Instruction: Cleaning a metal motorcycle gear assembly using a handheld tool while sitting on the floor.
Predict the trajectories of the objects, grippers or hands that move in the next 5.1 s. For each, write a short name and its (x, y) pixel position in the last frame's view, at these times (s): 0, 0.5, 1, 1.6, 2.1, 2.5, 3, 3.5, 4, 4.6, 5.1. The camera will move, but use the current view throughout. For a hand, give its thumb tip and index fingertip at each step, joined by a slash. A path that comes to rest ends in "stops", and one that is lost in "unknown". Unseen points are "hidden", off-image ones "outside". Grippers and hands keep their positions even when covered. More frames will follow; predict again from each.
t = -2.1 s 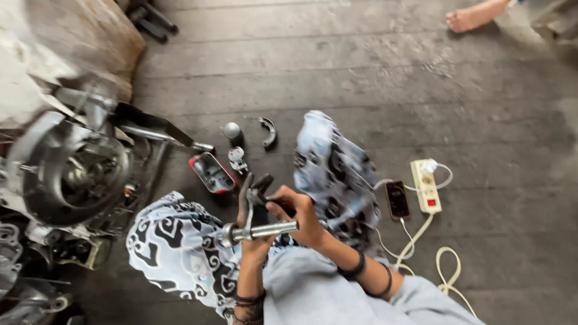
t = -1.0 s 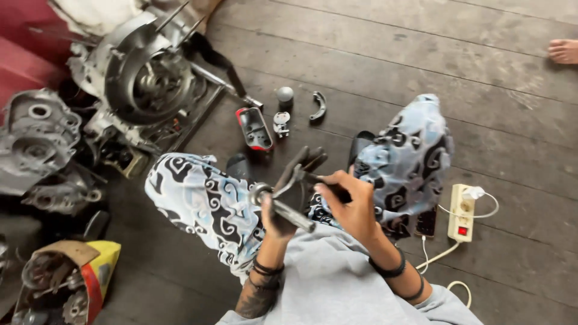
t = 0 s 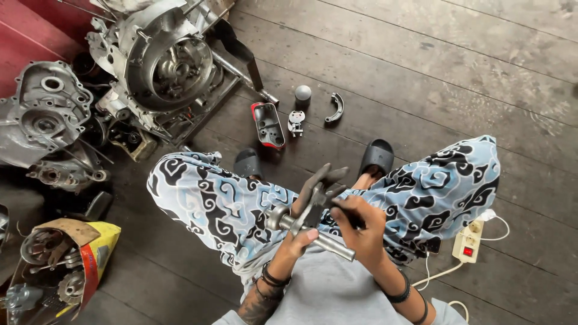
metal shaft with toothed sector gear: (299, 226) (284, 221) (287, 223) (298, 227) (290, 222) (292, 222) (295, 223) (289, 220) (317, 227) (342, 235) (315, 201)
black long-handled brush: (350, 214) (339, 220) (340, 226) (360, 212) (349, 226) (350, 225) (363, 212) (349, 222) (350, 224) (368, 202) (386, 199)
left hand: (313, 233)/(313, 195) (317, 237)/(319, 170) (300, 226)/(309, 159) (311, 234)/(333, 171) (298, 232)/(326, 167) (296, 234)/(331, 172) (296, 232)/(336, 173) (292, 226)/(330, 170) (338, 224)/(320, 167) (331, 242)/(334, 235) (330, 207)/(332, 189)
right hand: (333, 211)/(336, 205) (321, 215)/(326, 216) (322, 223)/(330, 222) (341, 201)/(345, 200) (328, 222)/(332, 220) (327, 220)/(333, 217) (343, 204)/(347, 205) (330, 219)/(336, 218) (342, 251)/(344, 233) (378, 202)/(358, 205) (407, 187)/(377, 200)

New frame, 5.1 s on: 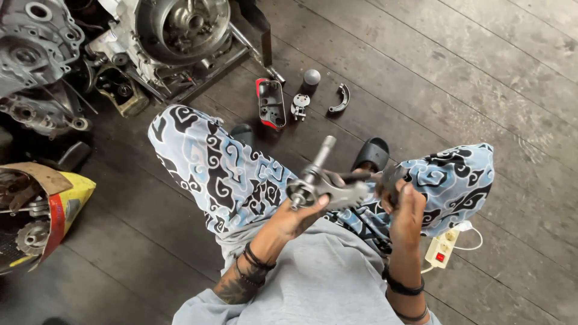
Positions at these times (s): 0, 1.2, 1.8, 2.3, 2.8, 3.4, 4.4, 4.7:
metal shaft with toothed sector gear: (320, 183) (324, 182) (323, 183) (333, 186) (332, 188) (329, 188) (314, 181) (309, 181)
left hand: (336, 191)/(338, 175) (282, 193)/(330, 171) (279, 192)/(330, 172) (284, 198)/(349, 173) (285, 202)/(351, 168) (301, 180)/(341, 165) (263, 178)/(311, 158) (281, 178)/(312, 165)
right hand: (414, 182)/(380, 191) (343, 215)/(363, 196) (348, 205)/(369, 189) (330, 216)/(358, 208) (356, 193)/(374, 201) (362, 191)/(380, 199) (345, 206)/(363, 212) (348, 202)/(368, 207)

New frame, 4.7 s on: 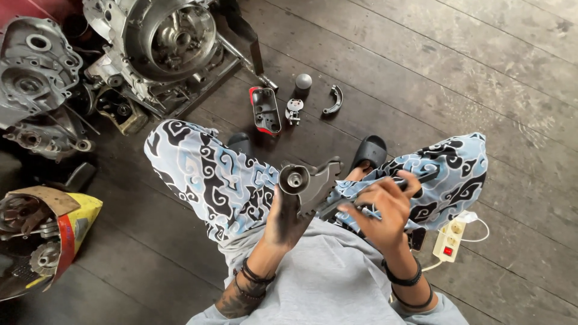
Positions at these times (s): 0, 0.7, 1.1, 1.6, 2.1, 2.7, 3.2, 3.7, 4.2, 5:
metal shaft with toothed sector gear: (303, 184) (308, 182) (308, 182) (308, 181) (308, 180) (307, 180) (308, 182) (304, 184) (311, 190) (305, 205)
black long-handled brush: (375, 191) (373, 194) (362, 202) (367, 197) (364, 199) (364, 199) (369, 212) (382, 206) (358, 197) (370, 149)
left hand: (274, 183)/(305, 169) (270, 185)/(301, 166) (268, 187)/(305, 167) (264, 190)/(306, 167) (262, 191)/(306, 168) (260, 192)/(302, 168) (250, 186)/(310, 157) (252, 189)/(298, 173) (286, 214)/(307, 171) (333, 221)/(318, 192)
right hand: (337, 203)/(358, 207) (339, 201)/(359, 205) (327, 216)/(348, 214) (330, 211)/(351, 211) (327, 215)/(346, 213) (327, 213)/(347, 213) (354, 225)/(365, 215) (394, 198)/(370, 199) (325, 212)/(349, 190) (336, 175)/(327, 171)

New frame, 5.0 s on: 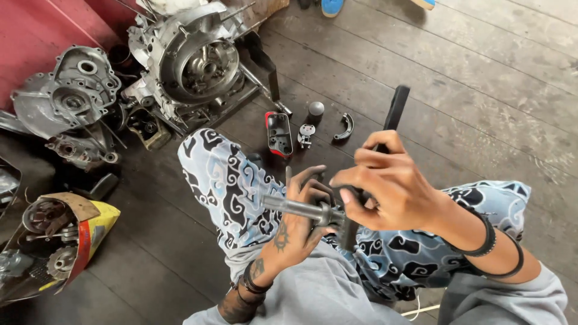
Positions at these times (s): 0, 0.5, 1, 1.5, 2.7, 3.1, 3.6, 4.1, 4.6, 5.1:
metal shaft with toothed sector gear: (316, 213) (329, 204) (327, 206) (332, 215) (327, 205) (324, 198) (324, 199) (311, 196) (323, 205) (342, 221)
black long-handled brush: (377, 162) (386, 144) (385, 150) (397, 150) (386, 175) (388, 166) (382, 182) (355, 162) (368, 174) (393, 205)
left hand: (342, 228)/(329, 203) (323, 205)/(344, 197) (322, 206)/(337, 194) (333, 217)/(345, 200) (335, 215)/(338, 183) (325, 204)/(322, 196) (324, 202)/(323, 198) (302, 198)/(300, 188) (336, 219)/(281, 169) (336, 248)/(345, 219)
right hand: (346, 185)/(338, 180) (349, 164)/(343, 170) (340, 173)/(339, 181) (344, 169)/(344, 173) (341, 204)/(343, 212) (343, 190)/(345, 194) (339, 205)/(336, 210) (385, 158)/(334, 164) (338, 207)/(334, 194) (370, 217)/(369, 215)

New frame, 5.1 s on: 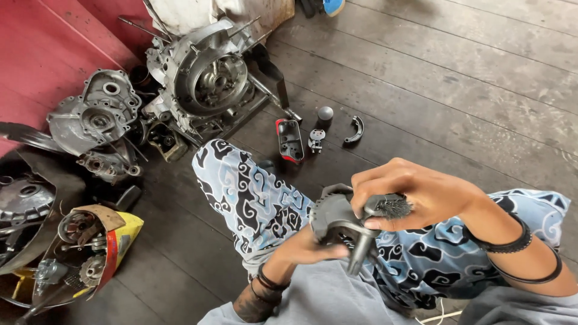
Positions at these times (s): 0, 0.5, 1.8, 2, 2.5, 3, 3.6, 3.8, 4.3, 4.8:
metal shaft with toothed sector gear: (343, 226) (336, 216) (312, 196) (310, 202) (320, 212) (312, 214) (321, 206) (322, 203) (326, 206) (316, 210)
black long-handled brush: (387, 206) (374, 190) (383, 178) (370, 182) (376, 204) (388, 206) (374, 200) (375, 200) (381, 198) (410, 176)
left hand: (343, 255)/(351, 225) (346, 239)/(345, 217) (317, 212)/(323, 217) (310, 241)/(312, 235) (321, 239)/(315, 247) (322, 241)/(323, 246) (329, 218)/(342, 228) (331, 219)/(342, 229) (328, 220)/(339, 236) (307, 219)/(324, 239)
right hand: (364, 219)/(363, 217) (357, 228)/(337, 198) (360, 210)/(343, 162) (336, 203)/(344, 187) (346, 209)/(354, 203) (355, 204)/(370, 208) (353, 201)/(365, 202) (360, 201)/(373, 203) (363, 203)/(373, 204) (394, 182)/(401, 168)

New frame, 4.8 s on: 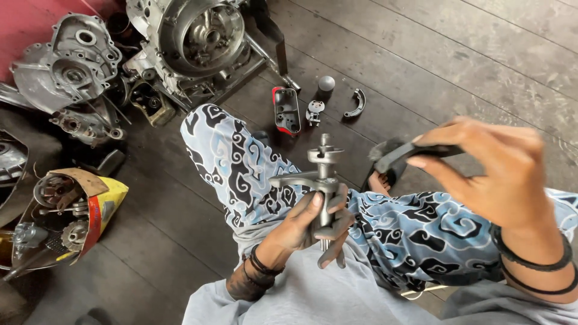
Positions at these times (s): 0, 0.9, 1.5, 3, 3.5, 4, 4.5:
metal shaft with toothed sector gear: (322, 182) (329, 182) (322, 181) (320, 196) (337, 188) stops
black long-handled brush: (433, 150) (389, 177) (396, 177) (389, 183) (387, 180) (387, 171) (389, 168)
left hand: (312, 192)/(329, 213) (327, 197)/(337, 212) (317, 195)/(329, 215) (340, 197)/(339, 170) (334, 191)/(331, 164) (329, 191)/(328, 167) (324, 192)/(329, 170)
right hand: (413, 155)/(424, 140) (362, 180)/(370, 183) (367, 183)/(376, 182) (364, 191)/(381, 186) (359, 189)/(369, 183) (363, 181)/(372, 172) (360, 183)/(376, 173)

